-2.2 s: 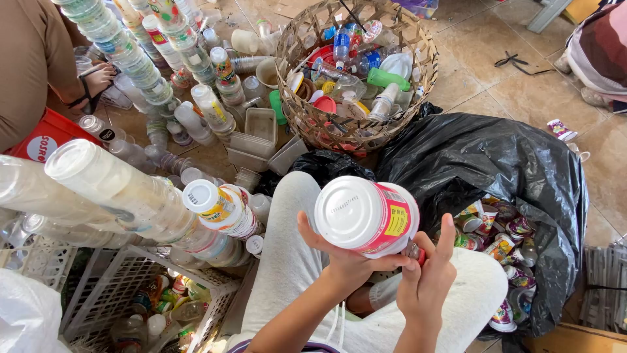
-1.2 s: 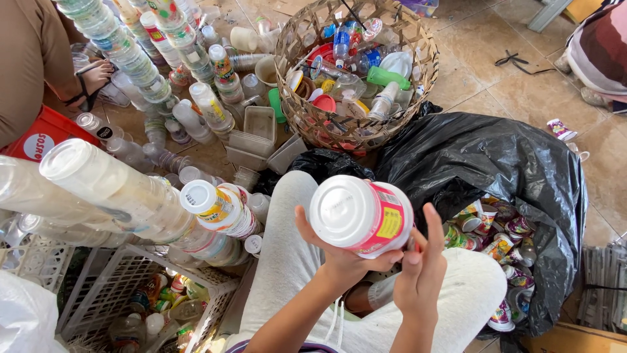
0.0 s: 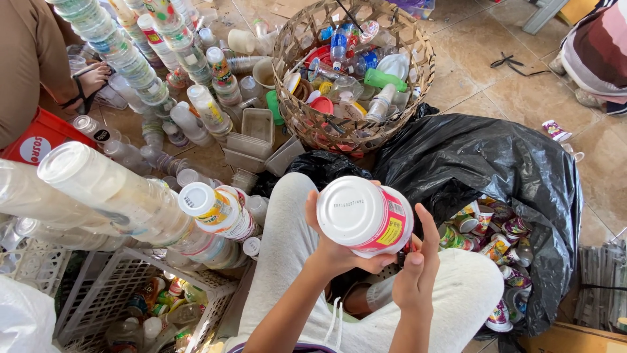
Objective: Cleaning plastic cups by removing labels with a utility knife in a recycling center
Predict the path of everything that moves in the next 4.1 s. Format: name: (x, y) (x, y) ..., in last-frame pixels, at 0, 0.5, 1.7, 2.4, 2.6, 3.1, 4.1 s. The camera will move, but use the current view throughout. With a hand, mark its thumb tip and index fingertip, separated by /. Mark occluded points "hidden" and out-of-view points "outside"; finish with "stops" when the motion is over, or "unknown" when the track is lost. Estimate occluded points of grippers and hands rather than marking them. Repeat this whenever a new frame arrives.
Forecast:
white plastic cup with pink label: (365, 217) (365, 208) (358, 204) (332, 197) (332, 197) (344, 173) (347, 187)
red utility knife: (410, 246) (400, 244) (413, 252) (428, 277) (429, 277) (405, 232) (397, 242)
left hand: (391, 259)/(317, 193) (391, 241)/(311, 193) (371, 247)/(319, 168) (333, 240)/(297, 155) (333, 239)/(297, 154) (309, 181)/(355, 167) (360, 224)/(348, 187)
right hand: (420, 253)/(419, 209) (420, 231)/(417, 194) (398, 232)/(393, 232) (399, 269)/(410, 260) (405, 266)/(408, 258) (427, 205)/(423, 208) (396, 257)/(403, 222)

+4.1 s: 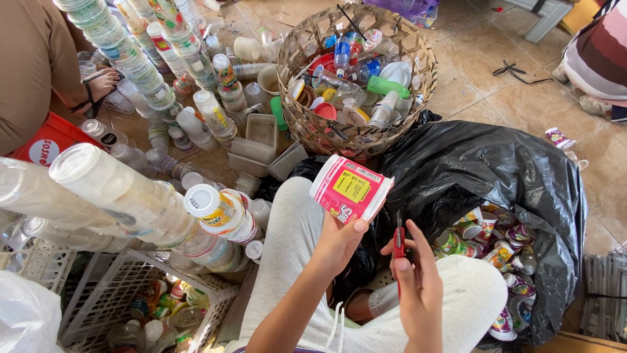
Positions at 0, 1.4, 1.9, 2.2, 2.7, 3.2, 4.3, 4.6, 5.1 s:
white plastic cup with pink label: (351, 190) (372, 227) (400, 229) (406, 233) (428, 238) (415, 260) (372, 212) (385, 220) (389, 248)
red utility knife: (400, 245) (432, 258) (463, 267) (466, 268) (478, 271) (459, 218) (430, 253) (422, 267) (447, 276)
left hand: (363, 227)/(351, 191) (403, 266)/(327, 192) (383, 252)/(395, 203) (387, 253)/(402, 222) (384, 275)/(364, 203) (413, 307)/(389, 201) (395, 236)/(365, 175) (396, 243)/(378, 179) (384, 274)/(395, 197)
right hand: (399, 260)/(406, 226) (414, 251)/(444, 243) (411, 268)/(474, 227) (419, 265)/(481, 233) (426, 275)/(495, 239) outside/(460, 312) (444, 247)/(435, 222) (386, 269)/(422, 249) (412, 277)/(445, 265)

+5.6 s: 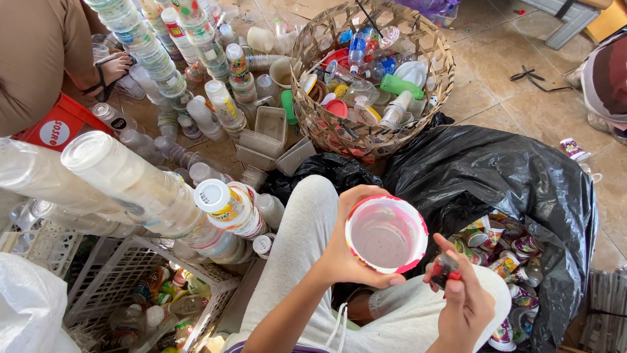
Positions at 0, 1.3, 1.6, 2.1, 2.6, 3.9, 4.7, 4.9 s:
white plastic cup with pink label: (386, 234) (390, 244) (385, 235) (388, 236) (388, 228) (367, 225) (367, 217) (372, 224)
red utility knife: (447, 270) (433, 270) (432, 267) (451, 276) (430, 266) (413, 249) (415, 244) (423, 235)
left hand: (398, 277)/(374, 191) (404, 264)/(375, 186) (405, 269)/(363, 188) (413, 274)/(365, 199) (394, 242)/(381, 211) (387, 231)/(359, 226) (387, 233)/(356, 211) (393, 244)/(359, 216)
right hand: (452, 278)/(450, 250) (420, 278)/(434, 260) (420, 274)/(433, 256) (453, 279)/(445, 262) (421, 271)/(429, 254) (394, 252)/(400, 235) (398, 250)/(404, 234) (411, 236)/(418, 222)

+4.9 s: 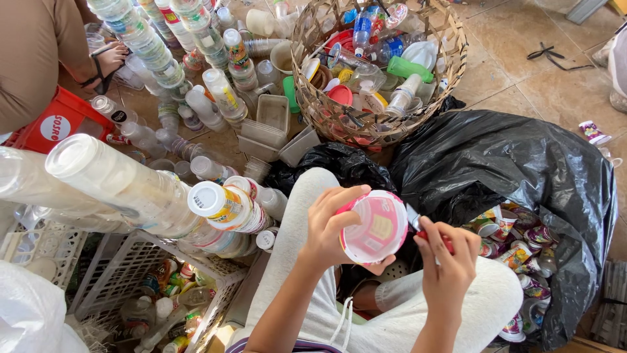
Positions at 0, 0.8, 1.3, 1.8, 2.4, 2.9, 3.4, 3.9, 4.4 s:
white plastic cup with pink label: (371, 226) (372, 221) (372, 222) (386, 236) (393, 231) (398, 233) (396, 233) (389, 233) (362, 228)
red utility knife: (427, 233) (442, 249) (445, 267) (447, 268) (440, 268) (435, 259) (431, 251) (425, 249) (460, 256)
left hand: (394, 246)/(358, 218) (395, 245)/(358, 211) (388, 246)/(365, 215) (394, 258)/(387, 227) (392, 247)/(405, 235) (399, 249)/(418, 240) (394, 256)/(416, 227) (385, 261)/(408, 211) (364, 263)/(372, 193)
right hand: (414, 235)/(422, 220) (439, 252)/(439, 232) (429, 252)/(422, 227) (415, 251)/(413, 247) (410, 248)/(414, 241) (415, 245)/(419, 247) (412, 245)/(414, 244) (406, 243)/(404, 243) (438, 236)/(439, 232)

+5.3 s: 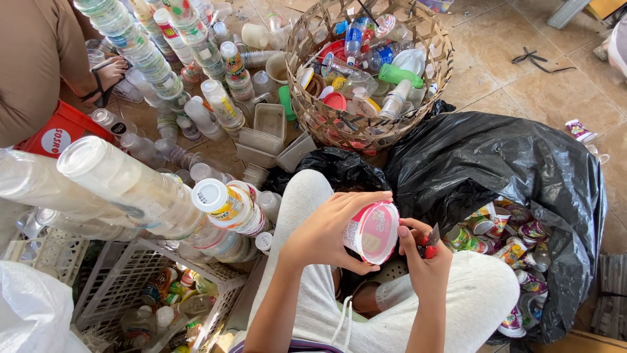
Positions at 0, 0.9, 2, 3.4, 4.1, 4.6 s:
white plastic cup with pink label: (371, 231) (374, 231) (378, 245) (366, 220) (379, 228) (360, 195)
red utility knife: (430, 243) (422, 251) (422, 256) (423, 254) (420, 258) (411, 239)
left hand: (371, 266)/(386, 197) (381, 267)/(382, 188) (372, 285)/(382, 192) (386, 249)/(353, 189) (398, 258)/(375, 199) (366, 227)/(352, 167)
right hand: (401, 231)/(401, 225) (439, 248)/(411, 227) (420, 258)/(417, 258) (420, 257)/(420, 255) (410, 254)/(411, 251) (379, 238)/(405, 206)

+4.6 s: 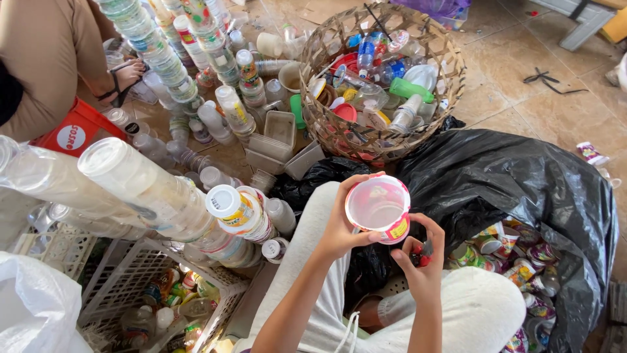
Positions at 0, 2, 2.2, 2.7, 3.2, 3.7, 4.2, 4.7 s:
white plastic cup with pink label: (378, 209) (250, 185) (250, 204) stops
red utility knife: (423, 254) (284, 186) (251, 158) (457, 199) (469, 260) (530, 267) (439, 252) (421, 253)
small green-labelled plastic cup: hidden hidden hidden hidden hidden (505, 249) (404, 230) (382, 233)
small green-labelled plastic cup: hidden hidden hidden hidden hidden hidden (410, 210) (386, 254)
left hand: (381, 240)/(367, 180) (278, 181)/(296, 168) (276, 182)/(294, 168) (275, 184)/(292, 173) (339, 194)/(356, 194) (345, 185)/(359, 188) (390, 203)/(403, 224) (384, 212)/(387, 219)
right hand: (391, 251)/(417, 220) (258, 197)/(254, 179) (245, 169)/(249, 155) (452, 175)/(451, 171) (451, 250)/(461, 256) (511, 255)/(518, 260) (417, 244)/(422, 243) (401, 260)/(402, 260)

